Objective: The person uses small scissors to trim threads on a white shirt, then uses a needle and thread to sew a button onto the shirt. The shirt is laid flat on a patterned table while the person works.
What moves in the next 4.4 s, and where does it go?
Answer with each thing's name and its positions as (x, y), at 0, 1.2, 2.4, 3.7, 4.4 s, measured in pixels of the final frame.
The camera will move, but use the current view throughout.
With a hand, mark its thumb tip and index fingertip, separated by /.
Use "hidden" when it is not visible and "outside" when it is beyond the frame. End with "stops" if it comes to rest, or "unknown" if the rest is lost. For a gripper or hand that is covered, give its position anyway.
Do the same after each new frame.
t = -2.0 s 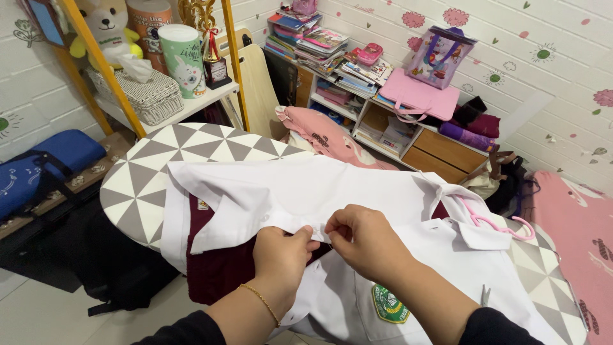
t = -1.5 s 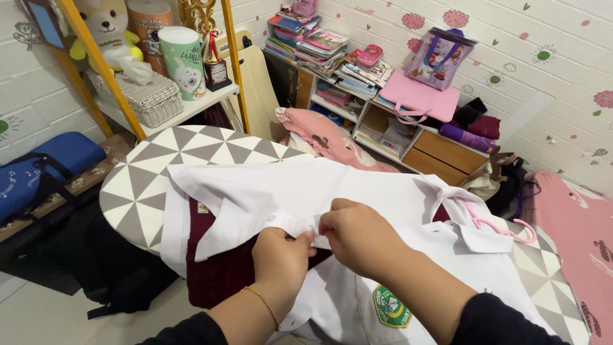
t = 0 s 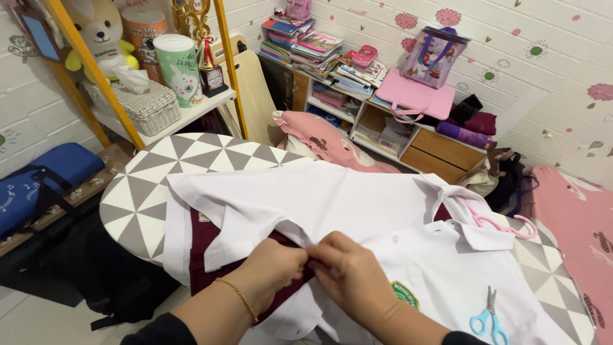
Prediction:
white uniform shirt: (350, 218) (346, 233) (337, 230) stops
sewing needle with white thread: (308, 253) (349, 297) (306, 247) stops
left hand: (303, 259)/(303, 269) (313, 233)/(310, 233) (309, 233)/(306, 234) (303, 247)/(297, 247) (300, 245)/(297, 243)
right hand: (316, 268)/(311, 259) (365, 293)/(359, 295) (310, 251)/(309, 260) (308, 260)/(308, 264) (306, 253)/(306, 257)

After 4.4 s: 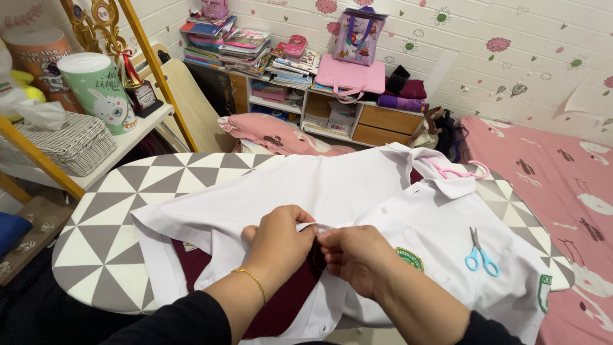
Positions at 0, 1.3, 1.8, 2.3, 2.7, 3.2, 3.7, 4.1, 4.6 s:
left hand: (314, 232)/(309, 231) (314, 233)/(311, 234) (308, 236)/(315, 232) (305, 238)/(313, 232) (304, 240)/(311, 233) (307, 240)/(310, 234) (306, 241)/(312, 235) (309, 240)/(311, 235) (312, 236)/(311, 233)
right hand: (321, 238)/(322, 242) (324, 238)/(325, 241) (327, 238)/(327, 239) (322, 237)/(321, 241) (321, 246)/(322, 249) stops

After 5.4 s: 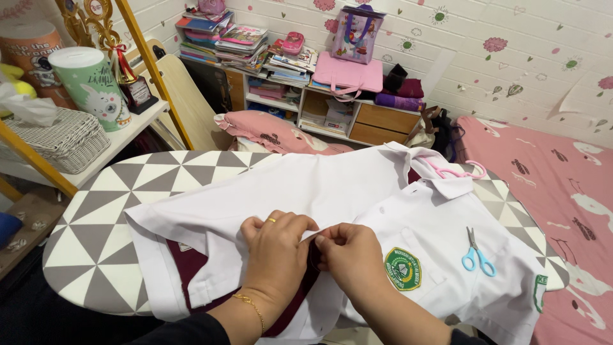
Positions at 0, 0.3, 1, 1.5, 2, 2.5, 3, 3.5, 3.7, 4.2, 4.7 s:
right hand: (319, 237)/(315, 243) (319, 238)/(319, 248) (322, 244)/(326, 253) (322, 240)/(323, 251) (324, 242)/(320, 247) (325, 243)/(322, 249) (325, 244)/(321, 251) (324, 243)/(323, 251) (325, 241)/(327, 246) (325, 240)/(326, 244) (323, 242)/(326, 250)

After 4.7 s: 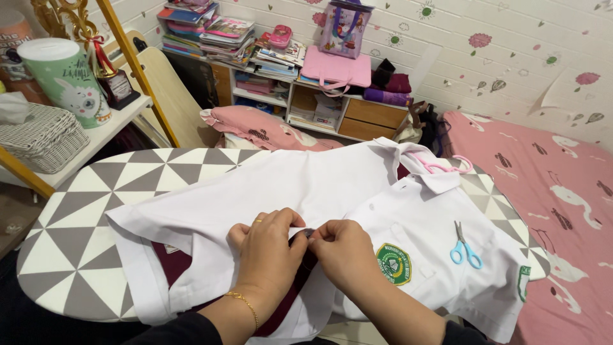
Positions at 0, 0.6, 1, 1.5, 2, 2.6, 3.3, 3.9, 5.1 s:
sewing needle with white thread: (309, 236) (307, 239) (315, 251) (315, 250) (314, 245) (311, 244) (311, 238) (309, 223) (404, 140)
left hand: (303, 236)/(300, 228) (299, 243)/(301, 237) (300, 251)/(299, 245) (303, 251)/(301, 245) (307, 248)/(302, 244) (306, 247)/(301, 239) (307, 247)/(303, 240) (303, 245)/(304, 237) (300, 245)/(299, 240)
right hand: (313, 240)/(316, 247) (312, 246)/(314, 251) (317, 256)/(321, 260) (318, 256)/(322, 260) (319, 248)/(321, 251) (314, 249)/(312, 255) (314, 241)/(315, 243) (314, 226)/(316, 226) (424, 137)/(416, 140)

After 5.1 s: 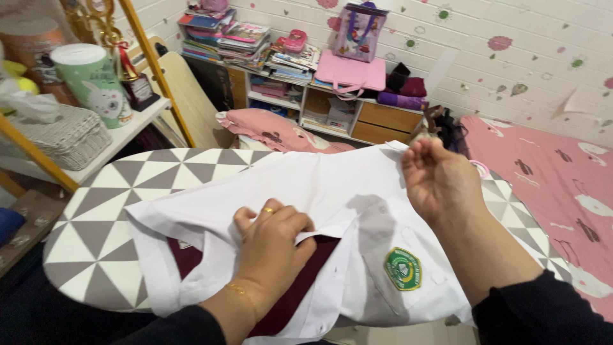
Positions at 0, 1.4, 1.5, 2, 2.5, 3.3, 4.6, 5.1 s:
white uniform shirt: (341, 210) (338, 212) (338, 212) (340, 210) (341, 210) (338, 209) (339, 190) (346, 193)
sewing needle with white thread: (417, 141) (317, 230) (316, 230) (313, 224) (320, 222) (326, 224) (319, 208) (322, 173)
left hand: (310, 243)/(309, 239) (303, 254)/(306, 248) (303, 251)/(306, 246) (304, 239)/(307, 235) (302, 236)/(307, 230) (309, 223)/(305, 224) (315, 212)/(308, 219) (314, 216)/(307, 221)
right hand: (438, 138)/(429, 141) (328, 236)/(319, 234) (328, 238)/(319, 235) (324, 234)/(315, 228) (326, 216)/(319, 210) (333, 229)/(331, 220) (324, 204)/(326, 206) (329, 163)/(325, 171)

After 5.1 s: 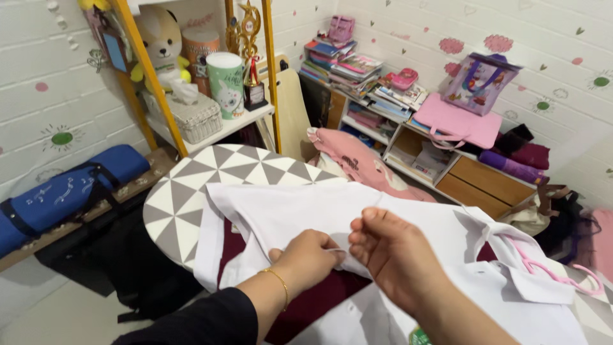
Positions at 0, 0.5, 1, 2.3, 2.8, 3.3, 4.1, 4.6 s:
white uniform shirt: (383, 247) (387, 253) (391, 257) (376, 265) stops
sewing needle with white thread: (360, 218) (420, 218) (435, 214) (372, 290) (369, 286) (371, 287) (369, 287) (378, 294)
left hand: (343, 257)/(336, 259) (341, 255)/(337, 259) (339, 261)/(335, 265) (334, 269)/(328, 269) (333, 265)/(329, 266) (334, 265)/(329, 263) (332, 264)/(326, 264) (336, 269)/(330, 275)
right hand: (370, 212)/(364, 218) (434, 218)/(433, 221) (449, 216)/(444, 219) (381, 298)/(371, 297) (379, 293)/(369, 293) (380, 293)/(371, 294) (380, 293)/(370, 295) (387, 297)/(380, 299)

